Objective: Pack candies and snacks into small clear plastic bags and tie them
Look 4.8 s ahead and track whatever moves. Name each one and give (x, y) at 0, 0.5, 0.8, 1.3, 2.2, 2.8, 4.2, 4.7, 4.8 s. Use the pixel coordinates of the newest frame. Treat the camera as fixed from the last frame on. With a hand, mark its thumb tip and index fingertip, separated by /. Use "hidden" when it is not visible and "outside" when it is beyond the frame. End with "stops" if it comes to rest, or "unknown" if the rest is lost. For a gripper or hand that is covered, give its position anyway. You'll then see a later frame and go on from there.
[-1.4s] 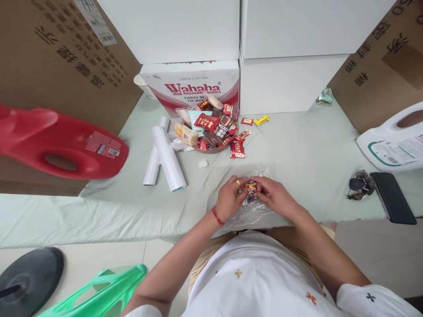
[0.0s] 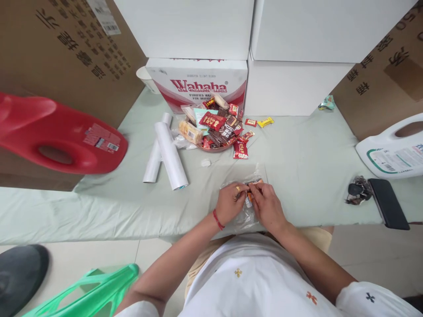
orange and dark snack packet in clear plastic wrap: (251, 191) (251, 190) (252, 189) (259, 196) (261, 195) (259, 196) (258, 197) (255, 195) (255, 195)
left hand: (244, 191)/(252, 191) (242, 176)/(241, 179) (248, 171)/(254, 170) (256, 198)/(264, 201) (263, 207)/(259, 199) (263, 204)/(257, 199) (260, 208)/(258, 204) (242, 203)/(253, 202) (246, 198)/(251, 198)
right hand: (254, 196)/(246, 185) (254, 198)/(244, 189) (254, 198)/(243, 191) (268, 225)/(255, 216) (287, 226)/(283, 226) (269, 214)/(259, 206) (271, 200)/(270, 204) (267, 198)/(268, 203) (268, 197)/(268, 202)

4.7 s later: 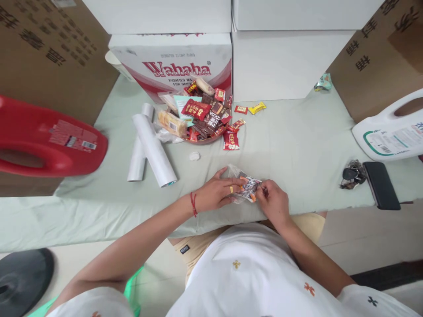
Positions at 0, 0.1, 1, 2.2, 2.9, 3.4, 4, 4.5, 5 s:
left hand: (234, 196)/(245, 194) (237, 191)/(243, 190) (239, 179)/(244, 179) (236, 177)/(240, 172) (237, 182)/(237, 188) (252, 205)/(253, 183) (236, 184)/(242, 180) (240, 181)/(240, 181) (246, 185)/(245, 179)
right hand: (260, 189)/(261, 194) (260, 188)/(261, 193) (267, 185)/(270, 184) (247, 187)/(242, 179) (247, 191)/(243, 179) (253, 195)/(249, 171) (246, 188)/(242, 179) (245, 187)/(241, 178) (248, 183)/(245, 178)

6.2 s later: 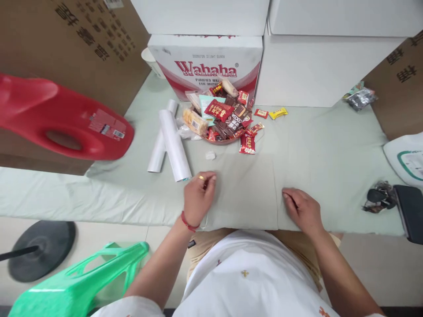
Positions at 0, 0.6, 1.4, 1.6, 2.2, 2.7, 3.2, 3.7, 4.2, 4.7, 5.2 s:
thin clear plastic sheet: (210, 156) (246, 161) (259, 168) (260, 167) (259, 174) (262, 176) (264, 165) (272, 166) (255, 177) (273, 175) (262, 169)
left hand: (213, 178)/(216, 177) (245, 161)/(240, 161) (257, 165)/(251, 173) (255, 165)/(249, 172) (259, 169)/(252, 174) (255, 171)/(250, 176) (248, 162)/(244, 167) (245, 162)/(241, 168) (247, 163)/(243, 169) (253, 181)/(242, 181) (263, 179)/(257, 184)
right hand: (286, 198)/(281, 193) (274, 186)/(269, 184) (263, 166)/(260, 171) (268, 163)/(265, 168) (261, 172)/(261, 172) (269, 165)/(269, 172) (278, 159)/(279, 165) (304, 173)/(306, 176) (256, 192)/(266, 168) (297, 176)/(295, 174) (291, 164)/(279, 163)

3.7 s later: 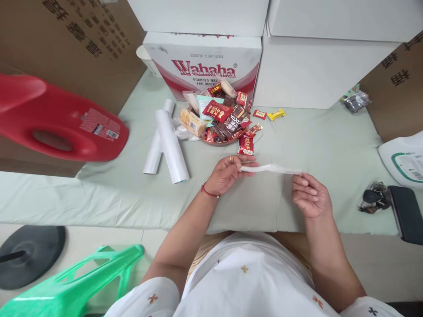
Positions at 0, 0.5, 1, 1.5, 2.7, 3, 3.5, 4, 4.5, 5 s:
thin clear plastic sheet: (271, 168) (254, 179) (271, 177) (261, 172) (247, 189) (247, 190) (257, 184) (262, 173) (252, 182) (254, 183)
left hand: (244, 165)/(240, 170) (246, 165)/(241, 171) (252, 183)/(240, 183) (262, 181)/(256, 186) (257, 175)/(254, 174) (252, 171)/(249, 172) (251, 172)/(249, 172) (258, 172)/(254, 176) (258, 177)/(252, 179) (258, 180)/(253, 182)
right hand: (302, 175)/(305, 178) (255, 194)/(265, 170) (296, 178)/(293, 176) (290, 166)/(278, 165) (253, 182)/(259, 189) (255, 185)/(259, 190) (263, 170)/(259, 169) (267, 166)/(265, 170) (274, 168)/(272, 167) (265, 169)/(265, 169)

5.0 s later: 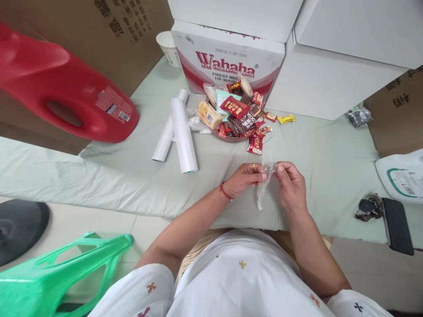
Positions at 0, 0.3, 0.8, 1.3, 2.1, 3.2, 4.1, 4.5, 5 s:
thin clear plastic sheet: (266, 180) (266, 183) (274, 168) (269, 164) (276, 171) (269, 165) (294, 169) (284, 173) (276, 175)
left hand: (271, 177)/(263, 179) (270, 177)/(264, 181) (262, 169)/(257, 172) (263, 172)/(255, 174) (262, 179)/(255, 180) (258, 160)/(251, 165) (266, 177)/(258, 177) (263, 164)/(263, 180) (259, 163)/(258, 176)
right hand: (277, 167)/(275, 168) (276, 166)/(276, 167) (291, 164)/(292, 166) (281, 177)/(288, 157) (298, 156)/(300, 158) (279, 167)/(282, 172) (320, 168)/(320, 170) (308, 169)/(306, 173) (293, 179)/(291, 185)

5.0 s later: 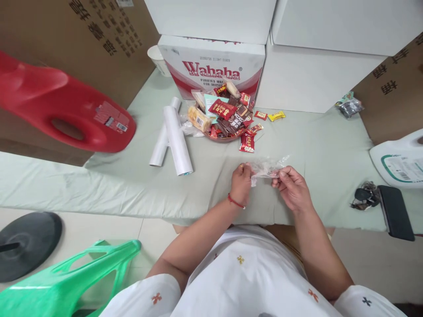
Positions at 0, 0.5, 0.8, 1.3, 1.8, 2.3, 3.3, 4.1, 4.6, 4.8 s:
thin clear plastic sheet: (266, 170) (260, 172) (258, 171) (256, 174) (250, 179) (254, 196) (253, 209) (252, 197) (253, 192) (255, 191)
left hand: (250, 160)/(250, 173) (241, 169)/(239, 180) (244, 169)/(242, 181) (240, 165)/(242, 174) (229, 161)/(229, 170) (226, 184)/(227, 191) (224, 193)/(225, 197) (225, 198)/(243, 182) (224, 196)/(236, 178) (223, 196)/(235, 177)
right hand: (280, 172)/(281, 178) (286, 172)/(286, 176) (271, 172)/(264, 174) (255, 185)/(256, 184) (270, 196)/(271, 195) (287, 210)/(285, 210) (246, 195)/(240, 176) (240, 168)/(237, 164) (269, 173)/(272, 176) (279, 167)/(279, 172)

